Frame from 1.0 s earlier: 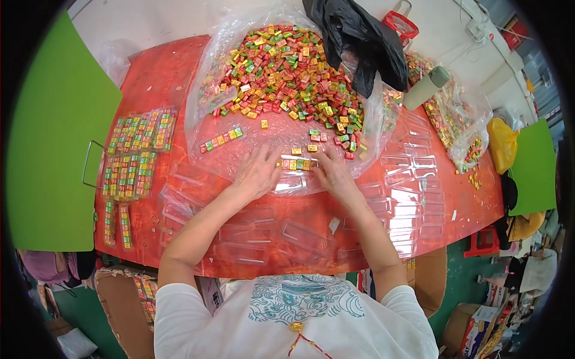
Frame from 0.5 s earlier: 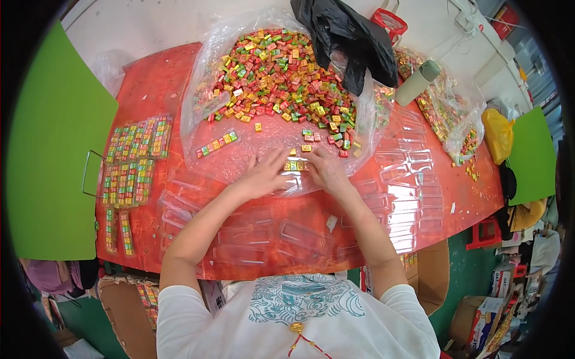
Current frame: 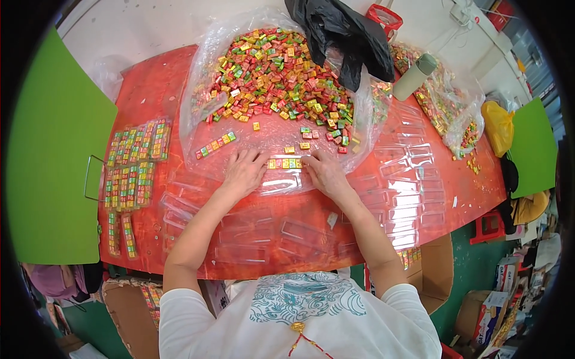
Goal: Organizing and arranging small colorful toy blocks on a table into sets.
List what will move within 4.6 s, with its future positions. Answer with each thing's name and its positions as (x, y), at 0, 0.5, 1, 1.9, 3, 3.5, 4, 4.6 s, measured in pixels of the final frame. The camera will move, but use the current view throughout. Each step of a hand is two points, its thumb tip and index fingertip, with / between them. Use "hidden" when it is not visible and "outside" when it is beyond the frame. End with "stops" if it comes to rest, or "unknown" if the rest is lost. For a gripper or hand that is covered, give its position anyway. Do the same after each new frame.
row of colorful toy blocks, mostly yellow: (284, 163) (294, 162) (279, 151) (221, 139) (213, 145) stops
left hand: (263, 170)/(266, 154) (278, 173)/(286, 151) (271, 162)/(273, 142) (217, 154)/(221, 134) (271, 133)/(265, 127) (279, 142)/(275, 132) (285, 141)/(286, 130) (291, 145)/(288, 132)
right hand: (309, 166)/(305, 159) (323, 174)/(320, 165) (319, 172)/(317, 164) (320, 170)/(318, 164) (304, 133)/(308, 129) (305, 135)/(307, 131) (298, 145)/(301, 140) (307, 142)/(309, 137)

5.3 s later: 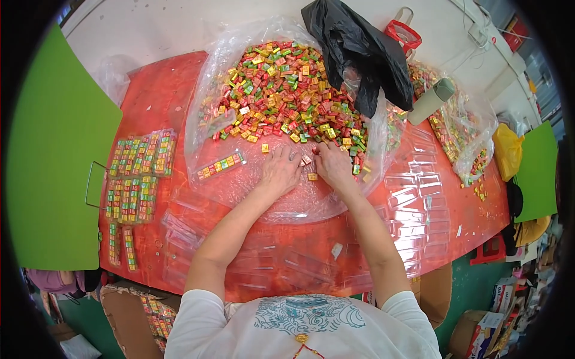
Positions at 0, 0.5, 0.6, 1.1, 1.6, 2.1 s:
left hand: (300, 168)/(297, 156) (303, 170)/(298, 151) (304, 170)/(298, 149) (304, 170)/(299, 151) (302, 164)/(301, 141) (295, 166)/(293, 147)
right hand: (318, 156)/(321, 150) (312, 156)/(309, 150) (308, 153)/(304, 146) (325, 155)/(320, 149) (320, 155)/(318, 148) (317, 176)/(319, 168)

